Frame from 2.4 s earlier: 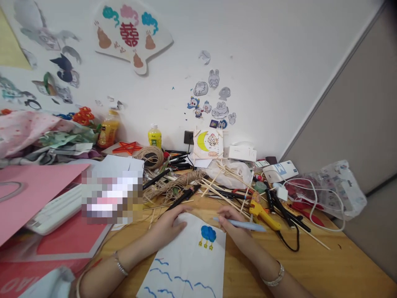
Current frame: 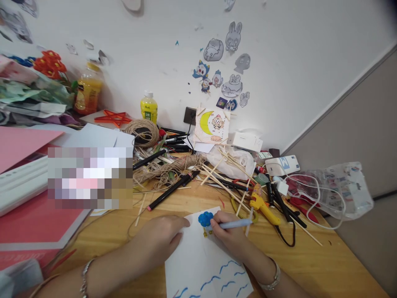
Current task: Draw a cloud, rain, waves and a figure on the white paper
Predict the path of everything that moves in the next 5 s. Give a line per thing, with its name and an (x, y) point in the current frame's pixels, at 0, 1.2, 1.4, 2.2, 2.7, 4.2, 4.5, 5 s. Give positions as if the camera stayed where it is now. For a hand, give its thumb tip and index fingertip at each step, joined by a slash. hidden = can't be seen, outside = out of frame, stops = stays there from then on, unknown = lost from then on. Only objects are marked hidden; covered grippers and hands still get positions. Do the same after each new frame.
white paper with cloud and waves drawing: (205, 261) (204, 257) (204, 257) (204, 258) (204, 257) (203, 255) (200, 250) (194, 261)
light blue pen: (231, 224) (235, 220) (234, 221) (234, 220) (237, 217) (247, 210) (247, 212) (242, 213)
left hand: (176, 233)/(188, 227) (174, 231)/(186, 229) (173, 231)/(186, 230) (174, 232)/(185, 231) (174, 233)/(184, 233) (176, 229)/(187, 227) (173, 220)/(186, 212) (183, 228)/(197, 236)
right hand: (210, 219)/(217, 232) (213, 213)/(220, 228) (213, 214)/(220, 228) (213, 214)/(220, 228) (217, 210)/(224, 224) (228, 200)/(231, 212) (228, 199)/(226, 198) (224, 206)/(222, 208)

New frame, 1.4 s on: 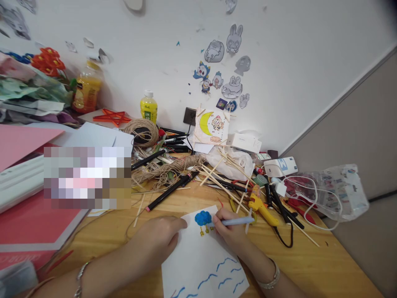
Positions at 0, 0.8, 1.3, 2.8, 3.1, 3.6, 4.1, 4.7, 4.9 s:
white paper with cloud and waves drawing: (202, 258) (202, 259) (202, 259) (202, 256) (199, 251) (193, 263) (190, 266) stops
light blue pen: (233, 222) (233, 221) (235, 218) (246, 211) (246, 213) (241, 214) (228, 227) (227, 228) (232, 225)
left hand: (172, 232)/(184, 231) (173, 233)/(183, 232) (173, 233)/(183, 234) (175, 230)/(185, 228) (172, 221)/(184, 213) (182, 229)/(196, 237) (182, 234)/(194, 231) stops
right hand: (212, 215)/(219, 229) (212, 215)/(219, 229) (216, 211)/(223, 225) (227, 200)/(230, 213) (227, 200)/(226, 199) (224, 207)/(221, 209) (207, 223)/(215, 238) (207, 223)/(213, 239) (210, 220)/(216, 237)

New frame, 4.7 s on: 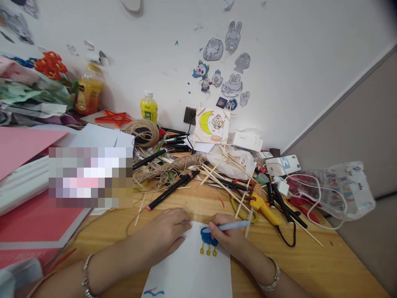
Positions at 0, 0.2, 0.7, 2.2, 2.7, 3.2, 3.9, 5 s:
light blue pen: (228, 227) (232, 223) (230, 225) (233, 218) (230, 220) (235, 217) (232, 218) (241, 214)
right hand: (207, 222)/(214, 238) (210, 219)/(217, 236) (207, 222)/(216, 240) (213, 216)/(220, 230) (210, 216)/(217, 231) (214, 213)/(220, 228) (214, 215)/(222, 228) (221, 211)/(226, 223)

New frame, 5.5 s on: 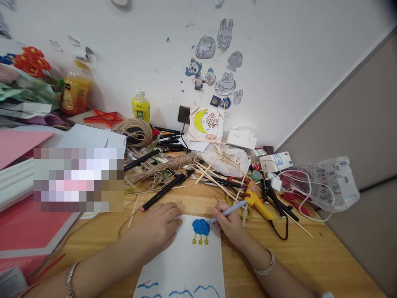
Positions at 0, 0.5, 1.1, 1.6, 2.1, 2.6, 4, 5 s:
light blue pen: (229, 211) (228, 211) (231, 213) (229, 213) (230, 214) (229, 214) (228, 216) (221, 225)
right hand: (213, 211)/(218, 221) (212, 210)/(218, 221) (213, 211)/(219, 223) (212, 210)/(218, 223) (213, 211)/(220, 222) (212, 213)/(220, 224) (209, 213)/(217, 225) (199, 223)/(206, 234)

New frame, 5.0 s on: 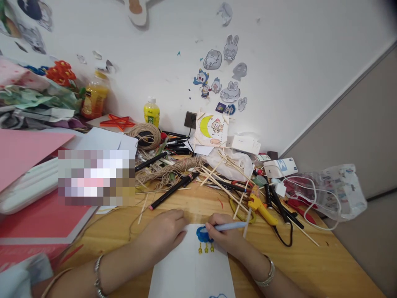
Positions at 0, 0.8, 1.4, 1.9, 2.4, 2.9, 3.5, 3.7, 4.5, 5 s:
light blue pen: (225, 227) (227, 228) (226, 226) (228, 223) (231, 222) (230, 222) (233, 220) (232, 220) (233, 219) (233, 217)
right hand: (203, 224)/(211, 236) (204, 224)/(211, 237) (203, 224)/(211, 238) (207, 219)/(215, 232) (210, 217)/(218, 231) (211, 218)/(219, 231) (214, 218)/(222, 228) stops

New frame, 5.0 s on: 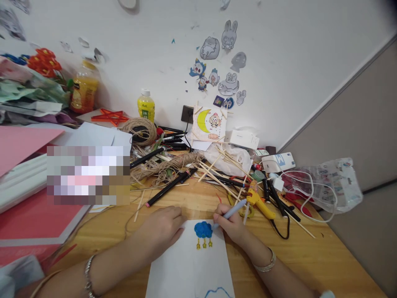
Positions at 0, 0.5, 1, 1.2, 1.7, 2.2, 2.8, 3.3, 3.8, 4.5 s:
white paper with cloud and waves drawing: (190, 264) (190, 264) (190, 264) (191, 264) (190, 258) (189, 260) (189, 261) (190, 262) (189, 258) (189, 255)
light blue pen: (231, 212) (230, 213) (224, 219) (223, 220) (222, 221) (226, 217) (225, 218) (229, 216) stops
right hand: (211, 214)/(221, 223) (210, 215)/(221, 224) (200, 220)/(212, 231) (200, 222)/(211, 232) (201, 221)/(211, 230) (206, 218)/(216, 227) (206, 221)/(215, 228) (210, 219)/(219, 225) (207, 219)/(218, 227) (210, 217)/(219, 224)

